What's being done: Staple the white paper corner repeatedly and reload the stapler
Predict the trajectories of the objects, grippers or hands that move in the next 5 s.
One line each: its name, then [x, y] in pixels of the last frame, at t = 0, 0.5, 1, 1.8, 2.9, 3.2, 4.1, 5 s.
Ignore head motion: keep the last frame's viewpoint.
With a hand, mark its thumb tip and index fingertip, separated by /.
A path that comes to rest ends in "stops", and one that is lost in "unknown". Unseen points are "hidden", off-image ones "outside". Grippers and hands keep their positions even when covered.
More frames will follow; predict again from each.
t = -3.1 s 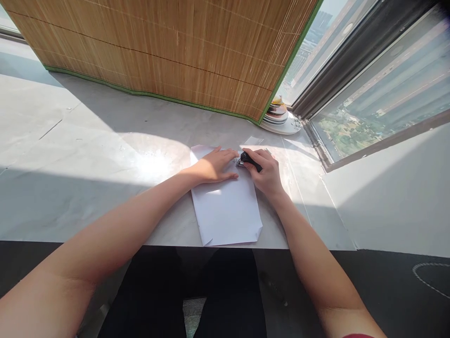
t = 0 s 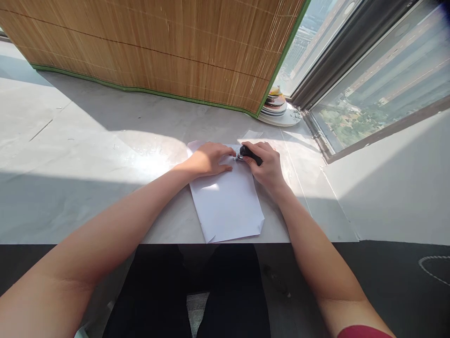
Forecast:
black and orange stapler: [249, 154] [249, 155] [249, 155] [246, 156] [246, 155] [252, 152] [213, 157] [263, 178]
white paper sheets: [225, 193] [225, 194] [225, 194] [225, 195] [225, 196] [225, 193] [216, 185] [216, 185]
right hand: [246, 156]/[239, 145] [246, 157]/[239, 144] [247, 156]/[239, 145] [244, 158]/[235, 146] [246, 157]/[237, 144] [251, 155]/[244, 143] [212, 166]/[216, 162] [281, 158]/[275, 157]

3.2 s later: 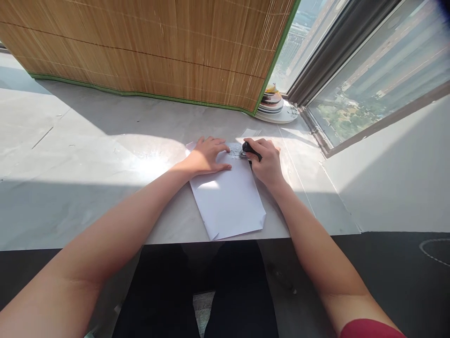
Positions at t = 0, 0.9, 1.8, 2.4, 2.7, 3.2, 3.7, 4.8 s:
black and orange stapler: [250, 150] [212, 157] [263, 175] [198, 168] [161, 171] [192, 177] [200, 183] [205, 183]
white paper sheets: [226, 192] [217, 184] [217, 184] [203, 189] [163, 194] [196, 198] [207, 202] [207, 202]
left hand: [230, 168]/[230, 153] [188, 120]/[194, 124] [142, 159]/[146, 151] [93, 177]/[104, 165] [79, 175]/[100, 169] [76, 176]/[99, 173] [74, 180]/[95, 179] [159, 188]/[164, 188]
right hand: [250, 153]/[242, 141] [212, 166]/[216, 161] [279, 154]/[274, 154] [198, 150]/[202, 137] [159, 150]/[162, 136] [188, 161]/[184, 149] [200, 190]/[206, 181] unknown

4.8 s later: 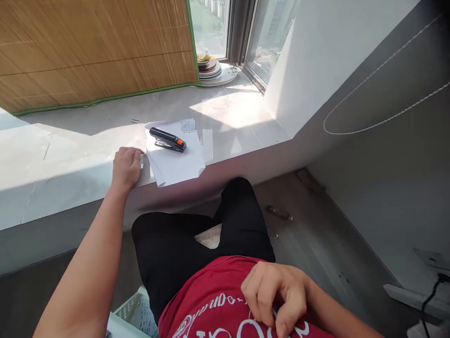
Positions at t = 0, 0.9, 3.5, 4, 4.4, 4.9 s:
left hand: [139, 153]/[145, 155] [143, 157]/[146, 155] [189, 181]/[184, 188] [222, 161]/[219, 157] [225, 164]/[228, 149] [268, 195]/[272, 206]
right hand: outside/[275, 326] [259, 203]/[266, 213] unknown

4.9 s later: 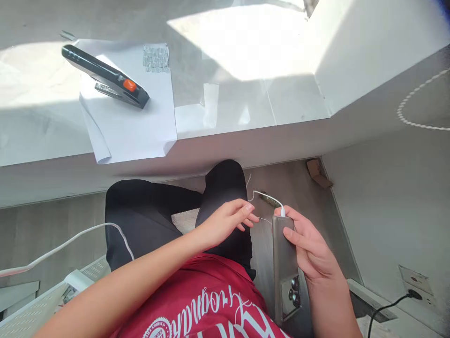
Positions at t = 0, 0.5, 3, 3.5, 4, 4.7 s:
dark gray power bank: [286, 269] [271, 309] [176, 212] hidden hidden [92, 324]
white wired earphones: hidden hidden hidden hidden [115, 247] [77, 299]
left hand: [257, 205]/[260, 216] [237, 280]/[246, 260] unknown
right hand: [286, 231]/[279, 218] [241, 241]/[235, 238] [191, 212]/[184, 209] unknown

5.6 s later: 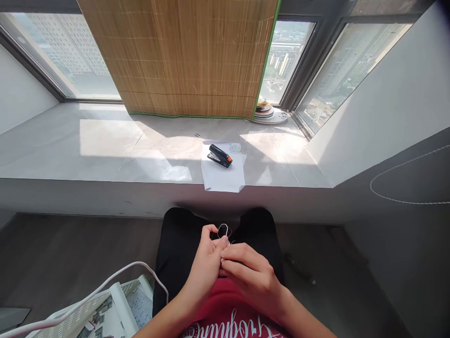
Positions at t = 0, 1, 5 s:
white wired earphones: [224, 235] [223, 248] [221, 266]
left hand: [230, 234]/[224, 237] [219, 239]/[220, 253] unknown
right hand: [230, 272]/[218, 274] [241, 289]/[231, 248] unknown

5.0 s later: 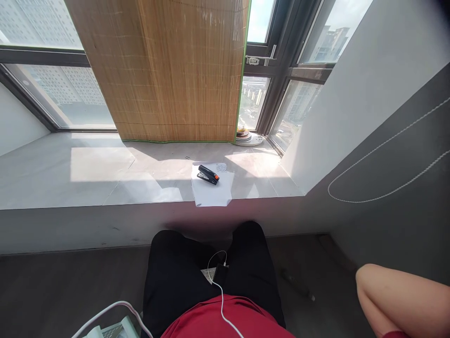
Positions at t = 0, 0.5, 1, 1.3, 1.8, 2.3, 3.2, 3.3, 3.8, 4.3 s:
black and orange stapler: [208, 175] [208, 175] [208, 173] [209, 170] [239, 172] [231, 173] [227, 173] stops
white paper sheets: [212, 184] [212, 184] [212, 184] [212, 184] [213, 190] [213, 193] [218, 196] [219, 196] [222, 198] [224, 199]

